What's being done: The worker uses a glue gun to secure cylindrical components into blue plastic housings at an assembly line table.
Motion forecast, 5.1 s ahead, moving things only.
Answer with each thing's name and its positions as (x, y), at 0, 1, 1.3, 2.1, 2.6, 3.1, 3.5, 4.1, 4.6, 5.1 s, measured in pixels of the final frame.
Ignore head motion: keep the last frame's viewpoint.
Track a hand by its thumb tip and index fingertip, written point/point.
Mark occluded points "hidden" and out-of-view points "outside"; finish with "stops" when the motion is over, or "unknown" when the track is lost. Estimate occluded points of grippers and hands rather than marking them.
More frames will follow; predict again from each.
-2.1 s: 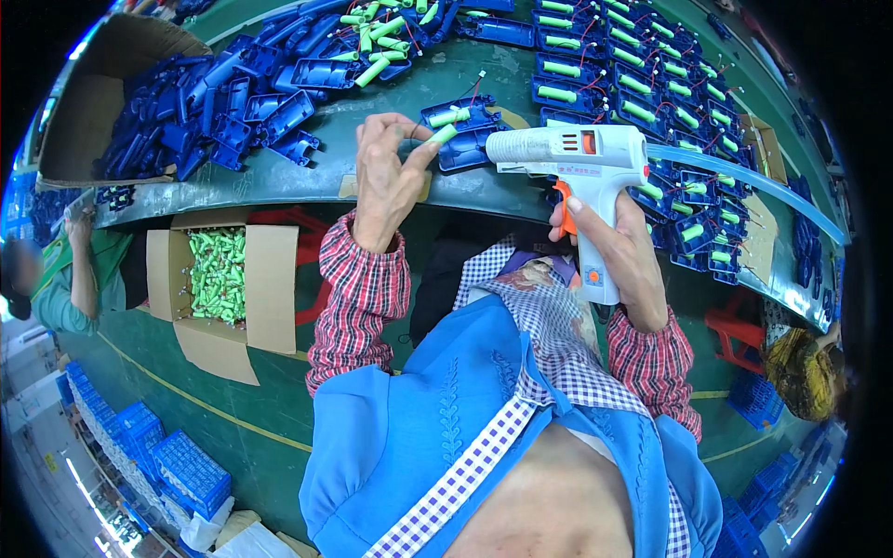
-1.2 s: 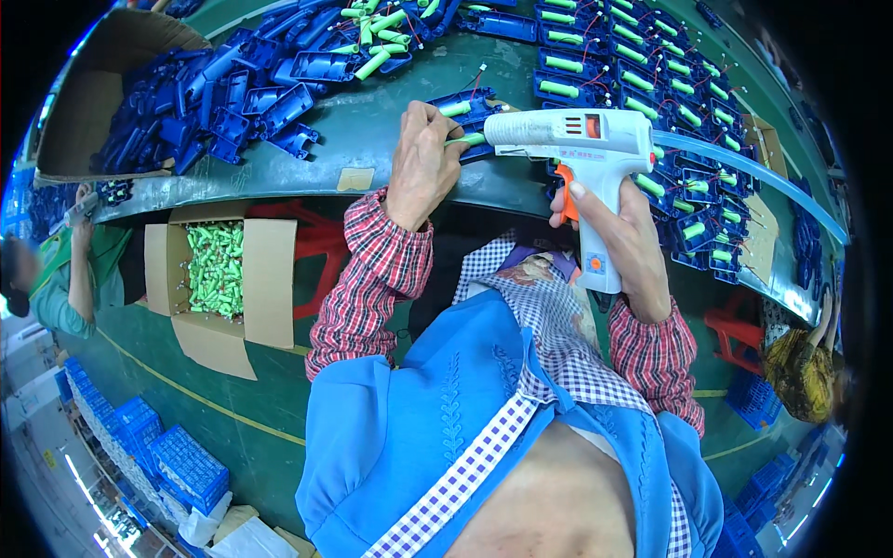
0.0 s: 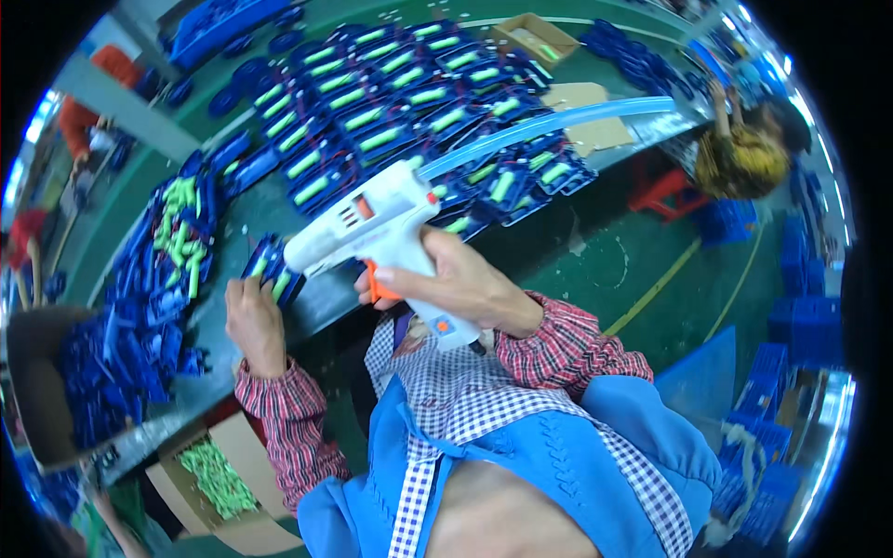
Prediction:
white hot glue gun: (380, 227) (708, 237) (705, 234) (538, 148) (554, 165) (524, 175) (495, 170) (484, 174) (474, 180) (458, 193)
left hand: (268, 282)/(260, 279) (521, 100)/(510, 96) (521, 99)/(505, 91) (194, 222)/(169, 235) (183, 203)/(169, 200) (253, 271)/(234, 272) (257, 290)/(252, 277) (182, 300)/(177, 292) (256, 298)/(227, 291) (266, 254)/(243, 251)
right hand: (381, 275)/(368, 256) (700, 252)/(689, 225) (695, 246)/(684, 223) (535, 203)/(511, 190) (544, 213)/(522, 194) (508, 223)/(491, 204) (502, 210)/(483, 183) (490, 218)/(473, 189) (482, 240)/(472, 215) (450, 240)/(434, 220)

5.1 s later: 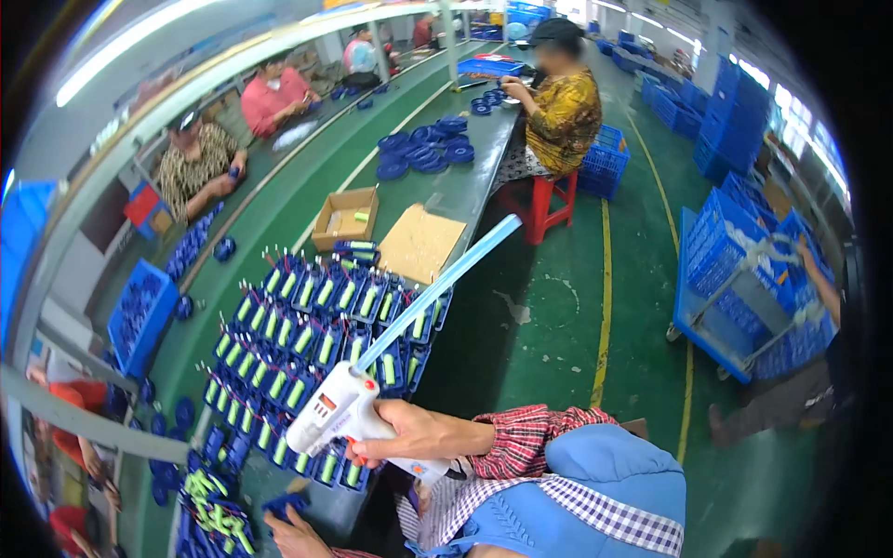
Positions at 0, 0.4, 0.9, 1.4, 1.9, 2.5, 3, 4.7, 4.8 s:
white hot glue gun: (342, 414) (338, 399) (333, 435) (330, 440) (301, 468) (275, 492) (274, 486) (280, 477) (280, 475)
green cylindrical battery: hidden hidden hidden hidden (205, 536) outside outside (279, 520) (277, 527)
left hand: (285, 508)/(268, 513) (264, 500)/(244, 498) (281, 524)/(275, 524) (239, 543)/(236, 543) (206, 533)/(209, 535) outside outside (284, 516)/(276, 517) (269, 525)/(263, 527)
right hand: (353, 448)/(346, 437) (350, 438)/(341, 433) (360, 466)/(348, 454) (354, 466)/(343, 450) unknown

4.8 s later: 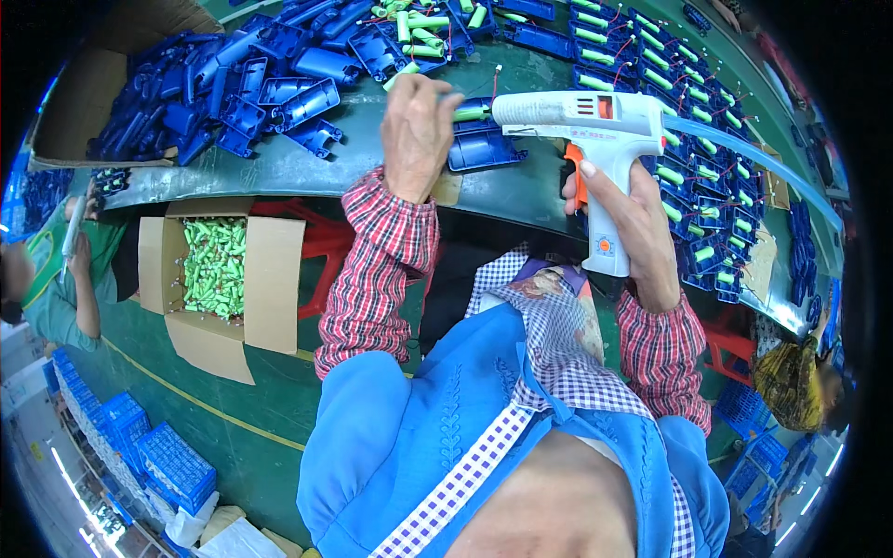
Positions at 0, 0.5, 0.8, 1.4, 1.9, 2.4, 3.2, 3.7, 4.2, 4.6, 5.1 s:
white hot glue gun: (597, 128) (615, 136) (593, 154) (598, 162) (604, 168) (600, 155) (631, 170) (624, 160) (630, 172) (636, 170) (628, 192)
green cylindrical battery: (402, 74) (379, 45) (399, 119) (393, 129) (468, 139) (482, 145) (474, 149) stops
left hand: (451, 97)/(441, 88) (373, 50)/(363, 47) (388, 119)/(382, 112) (393, 135)/(384, 127) (460, 142)/(457, 130) (468, 146)/(468, 132) (535, 266)/(533, 243) (613, 307)/(607, 255) (615, 309)/(604, 265) (619, 296)/(612, 255) (609, 312)/(604, 271)
right hand: (586, 163)/(574, 160) (610, 169)/(588, 151) (590, 190)/(571, 175) (588, 200)/(575, 196) (595, 204)/(582, 200) (592, 192)/(578, 187) (612, 212)/(591, 179) (726, 306)/(745, 307) (716, 242)/(734, 234) (720, 225)/(736, 218) (702, 261)/(732, 260)

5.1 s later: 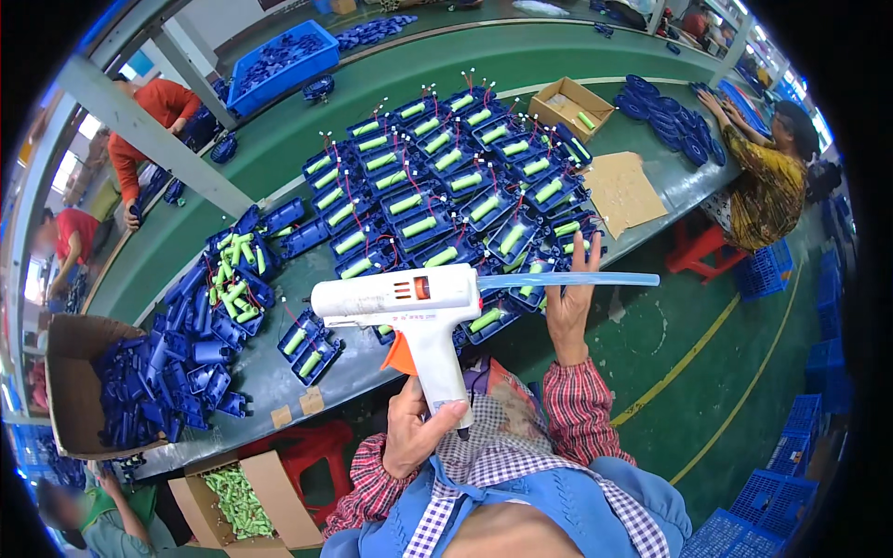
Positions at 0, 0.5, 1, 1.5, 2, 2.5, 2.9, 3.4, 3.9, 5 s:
white hot glue gun: (414, 306) (414, 299) (428, 303) (385, 308) (404, 309) (445, 312) (443, 311) (555, 251) (594, 235) (618, 237)
left hand: (462, 404)/(448, 373) (456, 396)/(446, 370) (471, 397)/(456, 362) (435, 399)/(425, 372) (455, 409)/(443, 377) (484, 428)/(461, 388) (338, 379)/(328, 377) (303, 351)/(299, 346) stops
right hand: (547, 269)/(577, 233) (527, 238)/(538, 207) (533, 233)/(534, 207) (532, 239)/(556, 214) (578, 253)/(589, 236) (436, 387)/(397, 334) (448, 376)/(420, 316) (550, 315)/(525, 252) (592, 293)/(562, 239) (640, 295)/(588, 257)

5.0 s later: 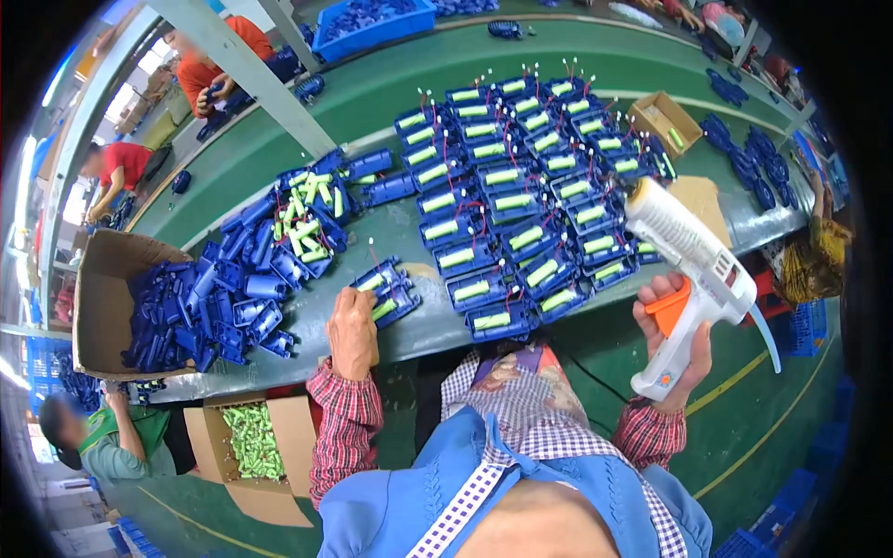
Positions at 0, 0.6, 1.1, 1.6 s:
blue plastic housing: (392, 304) (461, 224) stops
left hand: (369, 302)/(370, 298) (438, 256)/(448, 212) stops

